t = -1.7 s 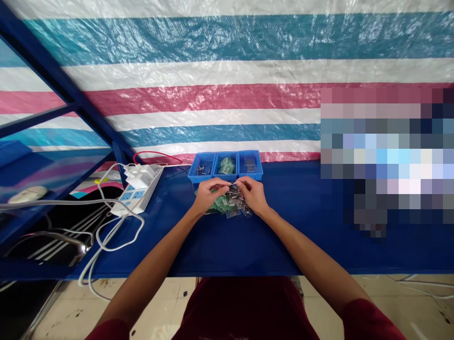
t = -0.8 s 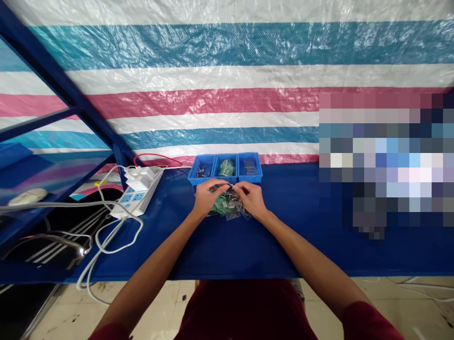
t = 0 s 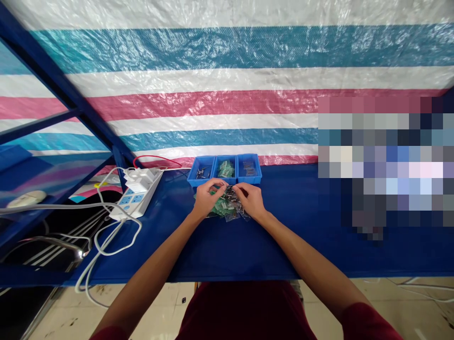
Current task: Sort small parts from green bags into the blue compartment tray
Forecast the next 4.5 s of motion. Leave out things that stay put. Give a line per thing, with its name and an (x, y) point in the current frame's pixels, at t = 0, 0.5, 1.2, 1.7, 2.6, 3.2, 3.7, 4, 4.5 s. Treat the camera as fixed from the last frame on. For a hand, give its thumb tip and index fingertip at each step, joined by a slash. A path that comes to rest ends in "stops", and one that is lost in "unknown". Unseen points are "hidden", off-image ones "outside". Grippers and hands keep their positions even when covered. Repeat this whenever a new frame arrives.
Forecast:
bunch of small dark wire-leaded components: (227, 185) (228, 186) (229, 188) (227, 188) (205, 176) hidden hidden hidden hidden
left hand: (226, 187)/(226, 187) (227, 188)/(228, 189) (228, 188)/(227, 187) (226, 187)/(221, 197) (207, 177)/(203, 179) (228, 190)/(224, 190) (225, 187)/(225, 189) stops
right hand: (234, 187)/(231, 191) (237, 186)/(232, 187) (237, 185)/(235, 187) (235, 187)/(235, 195) (236, 187)/(232, 190) (235, 188)/(231, 192) (240, 183)/(236, 183) (236, 186)/(232, 188) (235, 186)/(234, 190)

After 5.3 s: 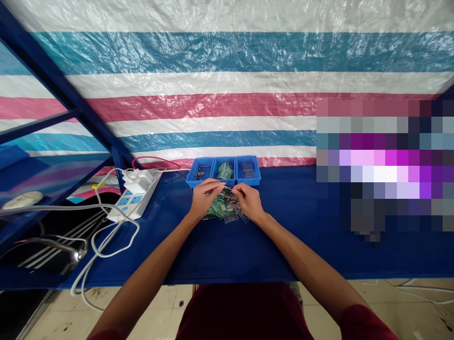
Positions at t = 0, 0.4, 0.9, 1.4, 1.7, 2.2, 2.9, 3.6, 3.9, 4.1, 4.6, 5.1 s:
bunch of small dark wire-leaded components: (225, 185) (225, 186) (223, 186) (228, 189) (225, 187) (226, 188) (226, 188) (202, 174) hidden hidden hidden hidden
left hand: (223, 187)/(225, 185) (224, 186)/(226, 186) (221, 185)/(223, 184) (225, 189)/(225, 189) (223, 187)/(226, 186) (225, 189)/(226, 187) (224, 187)/(224, 185) (206, 178)/(206, 174) (211, 181)/(211, 180) (211, 181)/(212, 179) (203, 183)/(213, 179) (208, 182)/(214, 179)
right hand: (234, 189)/(232, 194) (233, 189)/(231, 194) (237, 186)/(232, 184) (237, 186)/(232, 187) (233, 188)/(231, 189) (230, 191)/(229, 194) (231, 192)/(228, 198) (231, 191)/(232, 201) (240, 185)/(235, 186) (240, 187)/(236, 184) (240, 189)/(239, 180) (241, 188)/(240, 180)

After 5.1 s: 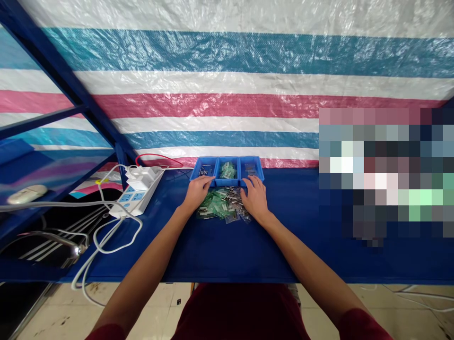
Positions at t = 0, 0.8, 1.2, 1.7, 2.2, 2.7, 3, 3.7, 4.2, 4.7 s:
left hand: (210, 181)/(217, 178) (233, 209)/(234, 204) (234, 206)/(233, 204) (231, 193)/(232, 192) (230, 191)/(230, 192) (230, 193)/(229, 196) (230, 193)/(229, 197) (230, 192)/(232, 190) (223, 186)/(226, 184) (223, 186)/(225, 187)
right hand: (243, 189)/(242, 180) (236, 196)/(237, 198) (236, 195)/(237, 198) (237, 188)/(235, 193) (239, 186)/(237, 191) (235, 188)/(235, 189) (234, 188)/(235, 189) (234, 189)/(234, 193) (237, 187)/(234, 189) (238, 186)/(234, 190)

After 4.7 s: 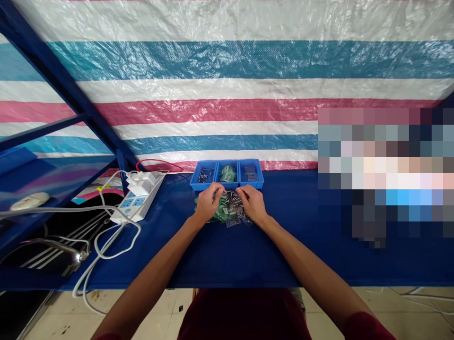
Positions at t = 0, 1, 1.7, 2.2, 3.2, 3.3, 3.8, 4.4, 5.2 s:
bunch of small dark wire-leaded components: (225, 190) (229, 188) (228, 189) (227, 189) (229, 189) (229, 191) (233, 195) (228, 191) (229, 192)
left hand: (222, 189)/(225, 191) (226, 192)/(231, 188) (226, 190)/(227, 187) (225, 189)/(228, 189) (226, 190)/(229, 186) (226, 190)/(228, 189) (231, 198)/(232, 199) (225, 189)/(227, 189) (227, 190)/(229, 191)
right hand: (238, 190)/(234, 193) (237, 190)/(233, 191) (237, 191)/(235, 197) (236, 192)/(237, 201) (237, 192)/(234, 195) (238, 191)/(234, 194) (240, 189)/(237, 191) (233, 197)/(230, 201) (232, 197)/(231, 201)

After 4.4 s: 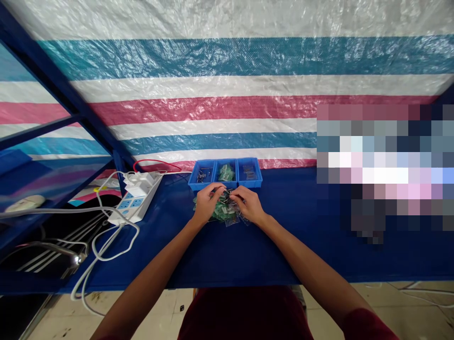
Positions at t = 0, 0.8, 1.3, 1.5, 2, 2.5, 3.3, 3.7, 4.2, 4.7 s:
left hand: (223, 188)/(226, 188) (225, 189)/(228, 190) (228, 191)/(227, 191) (230, 195)/(228, 192) (226, 189)/(224, 189) (222, 189)/(220, 191) (221, 187)/(225, 182) (223, 187)/(228, 183) (227, 190)/(227, 186) (227, 191)/(227, 192)

